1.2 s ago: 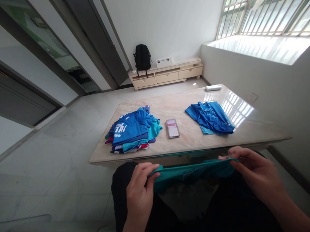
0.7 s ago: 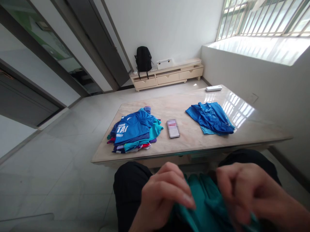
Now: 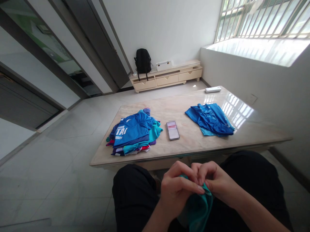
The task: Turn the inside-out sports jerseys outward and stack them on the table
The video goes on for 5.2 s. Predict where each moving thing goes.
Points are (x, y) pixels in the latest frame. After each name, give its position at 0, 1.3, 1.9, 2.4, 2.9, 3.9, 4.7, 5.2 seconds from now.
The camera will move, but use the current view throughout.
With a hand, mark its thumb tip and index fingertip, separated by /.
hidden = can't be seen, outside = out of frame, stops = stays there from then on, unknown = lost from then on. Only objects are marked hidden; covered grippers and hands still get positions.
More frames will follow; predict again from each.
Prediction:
teal green sports jersey: (199, 208) (194, 175) (190, 178) (193, 181) (198, 182) (203, 193) (218, 89) (217, 79)
left hand: (202, 189)/(205, 194) (187, 167)/(187, 167) (177, 159)/(179, 158) (178, 158)/(179, 157) (191, 169)/(193, 166) (192, 178)/(195, 184) (195, 52)/(188, 66) (200, 43)/(199, 47)
right hand: (202, 187)/(203, 186) (200, 175)/(195, 161) (202, 174)/(197, 172) (199, 172)/(200, 177) (193, 176)/(193, 173) (201, 176)/(199, 176) (244, 32)/(240, 39) unknown

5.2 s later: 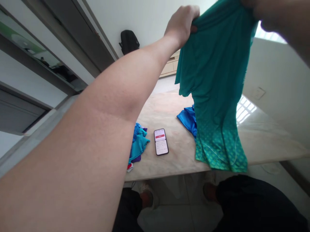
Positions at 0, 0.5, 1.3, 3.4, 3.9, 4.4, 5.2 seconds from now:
teal green sports jersey: (218, 84) (207, 101) (205, 128) stops
blue jersey with white lettering: (136, 132) (136, 132) (136, 132) hidden (174, 205) (175, 205) (165, 193)
left hand: (191, 19)/(189, 28) (194, 74)/(186, 84) (139, 166)/(141, 159) (173, 199)/(176, 190) (166, 181)/(171, 182) (164, 188)/(166, 184) (151, 171)/(152, 173)

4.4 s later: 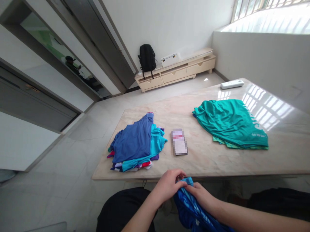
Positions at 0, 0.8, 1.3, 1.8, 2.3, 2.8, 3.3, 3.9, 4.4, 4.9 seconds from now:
blue jersey with white lettering: (195, 209) (183, 194) (176, 191) (167, 188) (172, 186) (202, 190) (210, 180) (202, 186) (194, 181) (191, 176)
left hand: (186, 185)/(187, 181) (174, 163)/(174, 166) unknown
right hand: (183, 184)/(183, 194) (191, 214)/(191, 212) outside/(206, 222) (215, 221)/(211, 223) (201, 201)/(201, 207) (201, 172)/(201, 177) (199, 164)/(198, 168) (198, 172)/(200, 175) (210, 162)/(205, 162) (201, 150)/(199, 153)

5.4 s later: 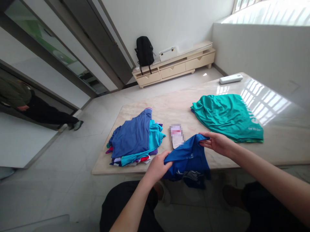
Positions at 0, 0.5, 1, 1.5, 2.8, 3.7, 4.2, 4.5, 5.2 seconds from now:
blue jersey with white lettering: (189, 162) (187, 163) (189, 180) (197, 172) (192, 175) (199, 163) (191, 165) (189, 171) (186, 184)
left hand: (173, 162)/(176, 156) (165, 146)/(170, 151) (187, 161)/(185, 166) (198, 170)/(188, 148) (191, 161)/(192, 158) (185, 164)/(186, 161) (159, 152)/(162, 149) (160, 165)/(161, 159) (182, 164)/(179, 166)
right hand: (202, 134)/(199, 134) (202, 133)/(197, 131) (184, 169)/(174, 157) (196, 150)/(190, 148) (188, 161)/(182, 157) (202, 129)/(202, 130) (209, 126)/(209, 125) (212, 130)/(212, 127) (182, 166)/(184, 163)

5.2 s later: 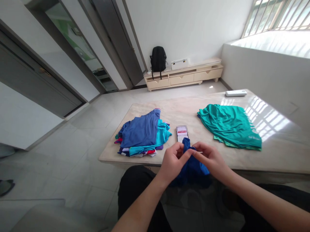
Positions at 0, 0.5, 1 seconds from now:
blue jersey with white lettering: (193, 166) (192, 174) (203, 170)
left hand: (191, 150)/(187, 153) (197, 160)/(196, 159) (189, 155)/(187, 152)
right hand: (191, 151)/(191, 152) (193, 151)/(192, 149) (205, 146)/(202, 146)

